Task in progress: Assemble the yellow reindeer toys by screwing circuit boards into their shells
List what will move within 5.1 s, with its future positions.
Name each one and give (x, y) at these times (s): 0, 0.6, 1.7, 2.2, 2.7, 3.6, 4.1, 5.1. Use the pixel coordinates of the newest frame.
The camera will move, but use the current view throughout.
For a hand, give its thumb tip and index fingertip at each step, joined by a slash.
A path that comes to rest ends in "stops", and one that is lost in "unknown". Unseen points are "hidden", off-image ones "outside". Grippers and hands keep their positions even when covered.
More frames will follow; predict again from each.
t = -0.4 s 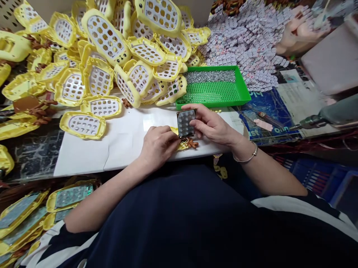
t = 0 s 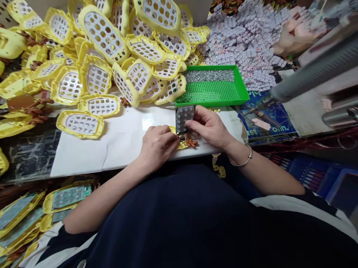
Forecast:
dark green circuit board: (185, 120) (190, 118) (190, 125) (178, 125) (175, 127) (172, 131) (169, 140) (171, 140)
yellow reindeer back shell with antlers: (180, 141) (181, 139) (180, 140) (179, 141) (179, 143) (164, 143) stops
left hand: (178, 137)/(176, 141) (182, 136)/(176, 139) (178, 141)/(175, 145) (178, 139)/(176, 142) (177, 140)/(179, 141) (165, 150)/(162, 131) (166, 152)/(156, 121) (168, 152)/(156, 121)
right hand: (183, 122)/(190, 122) (185, 119)/(195, 121) (188, 127)/(194, 127) (180, 126)/(170, 118) (177, 128)/(167, 125) (172, 130)/(168, 129) (168, 135)/(160, 132) (168, 136)/(162, 134)

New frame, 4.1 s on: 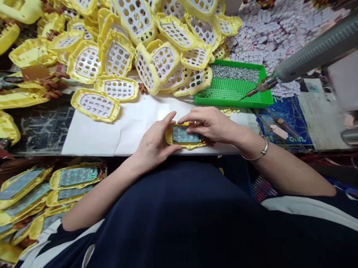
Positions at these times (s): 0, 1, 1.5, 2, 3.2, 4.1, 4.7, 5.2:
dark green circuit board: (186, 134) (186, 135) (195, 134) (200, 136) (209, 132) (210, 131) (206, 133) (206, 133)
yellow reindeer back shell with antlers: (183, 136) (184, 136) (194, 136) (199, 136) (208, 132) (208, 132) (205, 133) (206, 134)
gray electric screwdriver: (319, 52) (319, 52) (319, 52) hidden outside outside (340, 54) (341, 47)
left hand: (182, 146)/(178, 112) (183, 147)/(178, 112) (194, 140)/(192, 141) (192, 142)/(195, 144) (202, 136)/(205, 139) (202, 138)/(206, 140) (202, 139)/(203, 141) (202, 139)/(202, 141)

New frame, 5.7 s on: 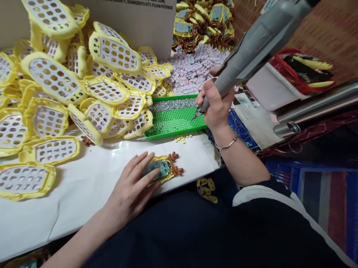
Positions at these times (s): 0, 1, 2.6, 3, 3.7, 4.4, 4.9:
dark green circuit board: (156, 170) (154, 167) (148, 171) (159, 165) (130, 175) (121, 180) (121, 180)
yellow reindeer back shell with antlers: (156, 171) (154, 168) (147, 173) (159, 167) (130, 177) (121, 182) (121, 182)
gray electric screwdriver: (255, 48) (224, 91) (166, 122) (248, 61) (261, 46) stops
left hand: (153, 180)/(159, 173) (150, 180)/(145, 159) (147, 180)/(137, 156) (164, 179)/(155, 149) (136, 185)/(128, 158) outside unknown
right hand: (207, 80)/(209, 74) (206, 86)/(199, 83) (104, 193)/(119, 144) (207, 98)/(206, 77) (196, 139)/(190, 140) (256, 120)/(256, 117) (215, 111)/(214, 109)

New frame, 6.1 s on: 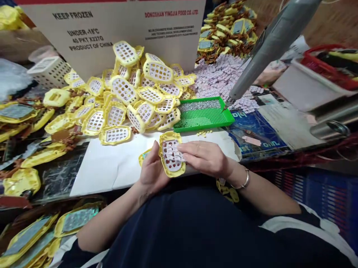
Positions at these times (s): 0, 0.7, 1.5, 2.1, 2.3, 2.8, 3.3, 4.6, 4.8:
dark green circuit board: (145, 156) (145, 156) hidden hidden hidden hidden hidden (166, 168) (173, 167)
yellow reindeer back shell with antlers: (145, 157) (145, 157) (145, 157) hidden hidden hidden hidden (166, 167) (173, 167)
yellow front shell with keypad holes: (172, 154) (163, 163) (159, 156) (157, 148) (156, 147) (153, 148) (152, 149) (143, 155) (148, 156)
white rubber keypad: (175, 153) (163, 161) (159, 155) (157, 147) (156, 146) (154, 147) (153, 148) (144, 153) (149, 154)
small yellow button strip: hidden hidden hidden hidden hidden (160, 158) (159, 160) (149, 166) (154, 166)
left hand: (159, 139)/(179, 134) (152, 148)/(168, 141) (144, 142)/(163, 136) (141, 138)/(159, 131) (143, 138)/(161, 133) (137, 140)/(155, 132) (135, 143)/(153, 132) (126, 146)/(145, 141) (131, 145)/(148, 139)
right hand: (188, 162)/(185, 163) (172, 174)/(166, 169) (199, 132)/(200, 135) (175, 157)/(169, 156) (165, 160)/(162, 158) (168, 161)/(161, 161) (166, 169)/(159, 164) (167, 172)/(158, 153) (177, 167)/(163, 147)

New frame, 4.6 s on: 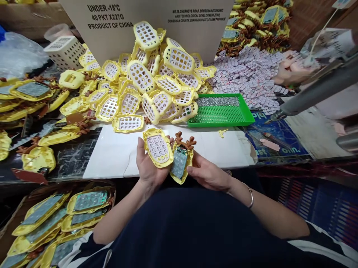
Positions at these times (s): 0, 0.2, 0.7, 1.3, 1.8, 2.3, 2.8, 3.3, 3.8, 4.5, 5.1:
dark green circuit board: (179, 162) (187, 162) hidden hidden hidden hidden hidden hidden hidden hidden hidden
yellow reindeer back shell with antlers: (181, 162) (189, 163) (180, 147) (176, 147) (180, 160) (186, 177) (197, 169) (195, 169) (199, 167) (205, 174) (196, 158)
yellow front shell with keypad holes: (158, 147) (163, 148) (171, 152) (168, 150) (177, 163) (184, 180) (194, 169) (194, 167) (198, 163) (204, 170) (195, 155)
left hand: (140, 136)/(160, 132) (146, 136)/(164, 131) (167, 141)/(176, 136) (168, 150)/(175, 134) (174, 153)/(180, 145) (184, 166)/(186, 167) (197, 177)/(197, 173) (200, 175)/(200, 170) (199, 173)/(201, 165) (200, 176)/(198, 179) (191, 163)/(192, 160)
right hand: (186, 167)/(173, 146) (198, 164)/(179, 141) (172, 162)/(176, 125) (169, 168)/(172, 129) (179, 163)/(180, 140) (188, 162)/(193, 166) (193, 171)/(195, 161) (197, 169)/(195, 164) (202, 164)/(203, 163) (204, 171)/(204, 167) (209, 165)/(206, 143)

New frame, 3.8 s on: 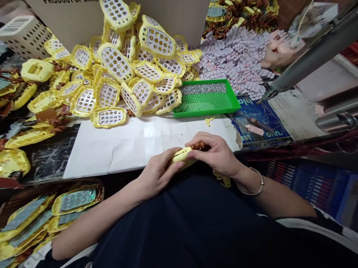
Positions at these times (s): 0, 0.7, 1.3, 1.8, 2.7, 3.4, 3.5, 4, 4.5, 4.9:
yellow reindeer back shell with antlers: (183, 156) (190, 163) (180, 148) (174, 143) (161, 141) (173, 126) (172, 125) (171, 132) (194, 133) (194, 134)
gray electric screwdriver: (313, 56) (313, 56) (313, 56) (313, 56) (313, 56) (313, 56) (313, 56) (313, 56) (294, 4) (282, 29)
yellow front shell with keypad holes: (181, 153) (188, 159) (176, 144) (171, 141) (162, 137) (172, 132) (171, 131) (169, 137) (193, 135) (193, 135)
left hand: (182, 162)/(186, 154) (185, 165)/(183, 168) (173, 153)/(175, 150) (169, 150)/(169, 138) (172, 151)/(165, 140) (172, 125)/(178, 121) (175, 124)/(181, 122) (169, 128)/(173, 121) (202, 122)/(200, 126) (203, 123)/(196, 124)
right hand: (184, 153)/(186, 152) (187, 160)/(188, 156) (188, 153)/(187, 131) (183, 140)/(179, 132) (171, 141)/(168, 134) (182, 146)/(176, 133) (179, 142)/(173, 133) (308, 76)/(293, 47) (248, 45)/(236, 46) (234, 61)/(236, 58)

